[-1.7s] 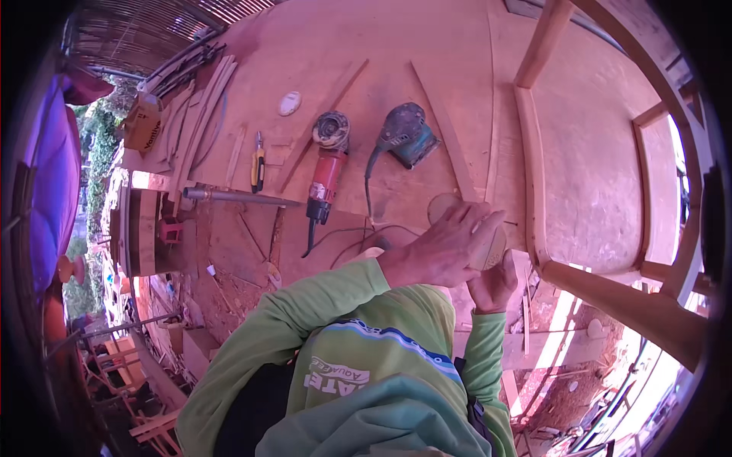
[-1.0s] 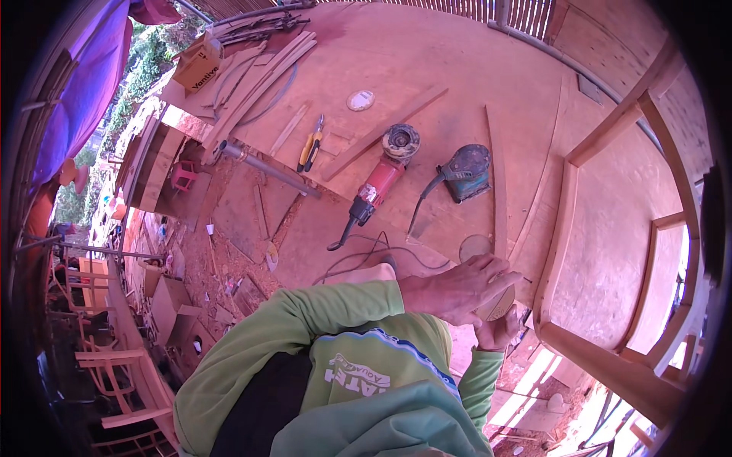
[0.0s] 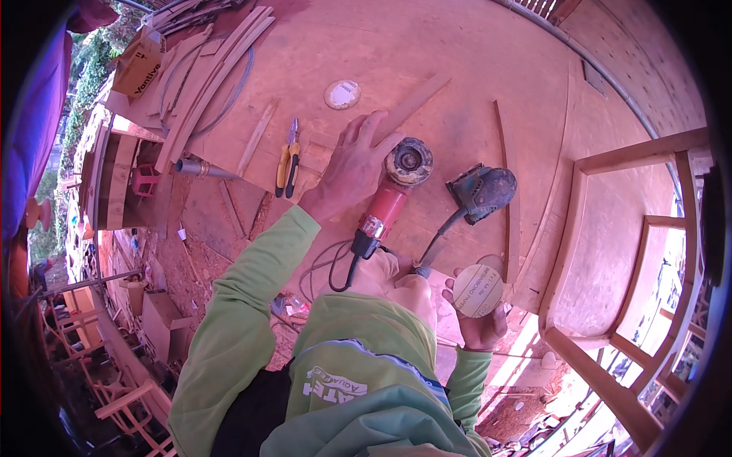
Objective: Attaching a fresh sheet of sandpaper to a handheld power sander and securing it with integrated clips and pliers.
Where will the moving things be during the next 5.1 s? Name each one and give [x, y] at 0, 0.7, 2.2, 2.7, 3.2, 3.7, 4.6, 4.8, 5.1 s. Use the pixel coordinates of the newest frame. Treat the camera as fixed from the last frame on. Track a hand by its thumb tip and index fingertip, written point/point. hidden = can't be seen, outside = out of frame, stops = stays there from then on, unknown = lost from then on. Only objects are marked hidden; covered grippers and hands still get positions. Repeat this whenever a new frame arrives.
round sanding disc: [477, 290] [479, 279] [504, 402] [506, 372] [476, 374] [478, 375] [478, 392] stops
left hand: [379, 160]/[398, 134] [340, 185]/[353, 179] [509, 326]/[515, 313] [380, 219]/[356, 180] [301, 205]/[309, 207] [310, 201]/[328, 198] [412, 269]/[422, 264] [432, 290]/[440, 287] [446, 306]/[453, 302]
right hand: [504, 305]/[476, 267] [506, 296]/[491, 253] [505, 420]/[515, 398] [516, 391]/[520, 363] [484, 394]/[490, 365] [487, 398]/[494, 364] [480, 415]/[491, 384] [480, 418]/[492, 384] [480, 422]/[490, 383]

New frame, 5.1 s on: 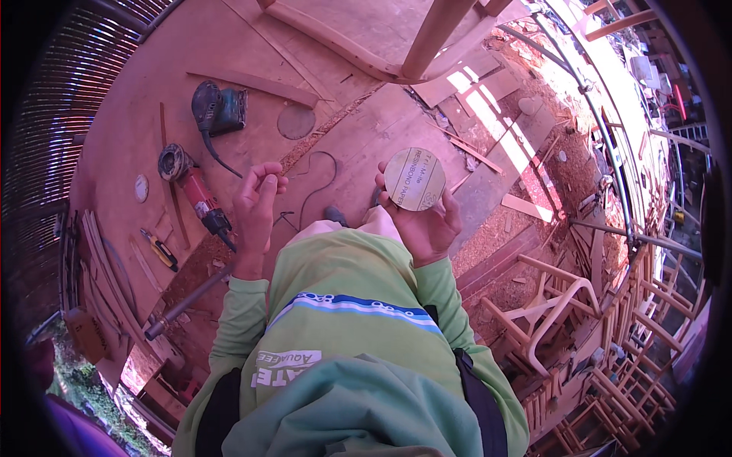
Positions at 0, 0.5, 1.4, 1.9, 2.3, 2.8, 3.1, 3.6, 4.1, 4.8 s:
round sanding disc: [414, 179] [423, 169] [548, 236] [595, 192] [608, 144] [616, 123] [614, 124] hidden hidden hidden
left hand: [272, 175]/[278, 167] [287, 179]/[292, 169] [368, 175]/[367, 173] [357, 164]/[354, 171] [446, 103]/[445, 103] [461, 206]/[456, 207] [468, 211]/[465, 211] [467, 216]/[463, 215] [457, 268]/[455, 273] [418, 243]/[406, 240]
right hand: [456, 189]/[407, 157] [455, 176]/[417, 148] [557, 254]/[555, 233] [603, 204]/[601, 192] [617, 151]/[610, 144] [623, 129]/[618, 122] [619, 131]/[611, 124] [624, 135]/[609, 135] [522, 152]/[512, 157] [403, 192]/[400, 215]

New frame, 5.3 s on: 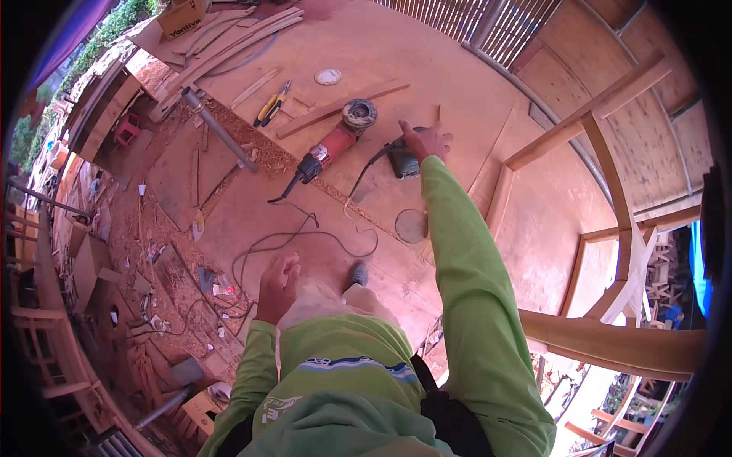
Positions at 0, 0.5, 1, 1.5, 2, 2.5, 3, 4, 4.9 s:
teal palm sander: [406, 154] [413, 156] [449, 209] [402, 237] [400, 218] [400, 188] [401, 176] [381, 212] [373, 210]
worn sandpaper sheet with white backing: hidden hidden [451, 200] [402, 231] [399, 212] [372, 172] [391, 152] [388, 192] [385, 187]
left hand: [297, 267]/[295, 261] [300, 242]/[303, 235] [324, 185]/[334, 169] [392, 230]/[401, 198] [381, 181]/[385, 167] [363, 188]/[363, 169] [365, 184]/[364, 170] [371, 200]/[365, 188] [371, 199]/[354, 193]
right hand: [405, 122]/[446, 126] [410, 140]/[442, 139] [461, 224]/[448, 202] [457, 241]/[444, 224] [434, 227]/[416, 215] [394, 197]/[427, 186] [385, 185]/[429, 186] [358, 226]/[390, 216] [380, 211]/[395, 212]

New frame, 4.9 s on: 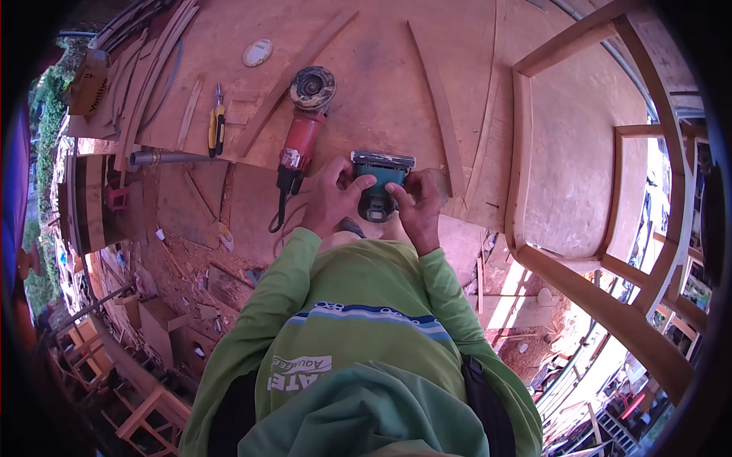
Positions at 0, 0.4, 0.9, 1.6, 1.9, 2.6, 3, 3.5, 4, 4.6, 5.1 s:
teal palm sander: [380, 183] [382, 181] [412, 171] [399, 170] [404, 169] [405, 174] [402, 175] [398, 175] [396, 175] [393, 182] [431, 179]
worn sandpaper sheet with white backing: [382, 158] [384, 159] [416, 141] [400, 148] [404, 144] [405, 146] [403, 148] [399, 147] [397, 128] [397, 140] [377, 109]
left hand: [372, 180]/[351, 179] [374, 178]/[352, 183] [337, 171]/[338, 169] [384, 174]/[386, 146] [385, 154]/[378, 140] [396, 166]/[378, 158] [393, 170]/[375, 166] [374, 150]/[361, 137] [374, 130]/[376, 121] [388, 146]/[381, 137] [355, 109]/[354, 112]
right hand: [388, 187]/[405, 181] [367, 210]/[409, 182] [434, 198]/[413, 181] [427, 193]/[400, 187] [426, 194]/[409, 203] [416, 165]/[425, 153] [415, 166]/[426, 161] [412, 164]/[428, 160] [411, 164]/[433, 150] [427, 186]/[393, 186] [454, 192]/[427, 180]

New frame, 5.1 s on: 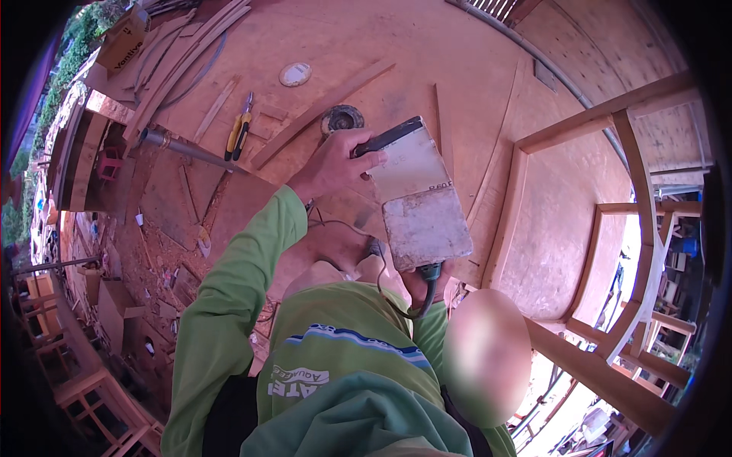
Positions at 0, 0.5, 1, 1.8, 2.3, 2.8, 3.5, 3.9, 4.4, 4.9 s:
teal palm sander: [426, 231] [406, 225] [411, 186] [420, 183] stops
worn sandpaper sheet with white backing: [403, 160] [229, 125] [202, 305] [264, 397] [208, 375] [220, 26] hidden hidden hidden hidden
left hand: [385, 155]/[381, 157] [210, 146]/[206, 140] [235, 294]/[228, 287] [268, 368]/[269, 368] [244, 347]/[255, 337] [269, 367]/[275, 364] outside outside outside outside
right hand: [447, 246]/[424, 231] [422, 227]/[430, 221] [411, 181]/[441, 150] [265, 336]/[269, 332] [254, 318]/[252, 316] [198, 60]/[213, 45] [225, 356]/[223, 352] [232, 389]/[229, 386] [233, 374]/[228, 372] [240, 393]/[234, 390]

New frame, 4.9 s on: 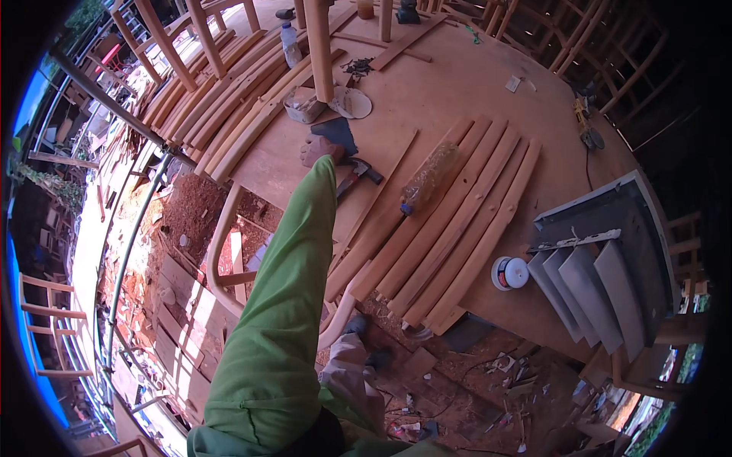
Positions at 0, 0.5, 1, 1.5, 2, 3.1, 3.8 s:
fresh black sandpaper sheet: [335, 137] [245, 111] [152, 268] [79, 182] [196, 175] outside outside
left hand: [335, 150]/[316, 145] [245, 127]/[237, 122] [146, 266]/[144, 271] [102, 189]/[105, 190] [185, 184]/[181, 187] [440, 400]/[436, 394] outside
right hand: [400, 444]/[412, 440] [413, 453]/[421, 448] [444, 448]/[448, 442] [440, 398]/[443, 392] [429, 391]/[431, 386] outside outside

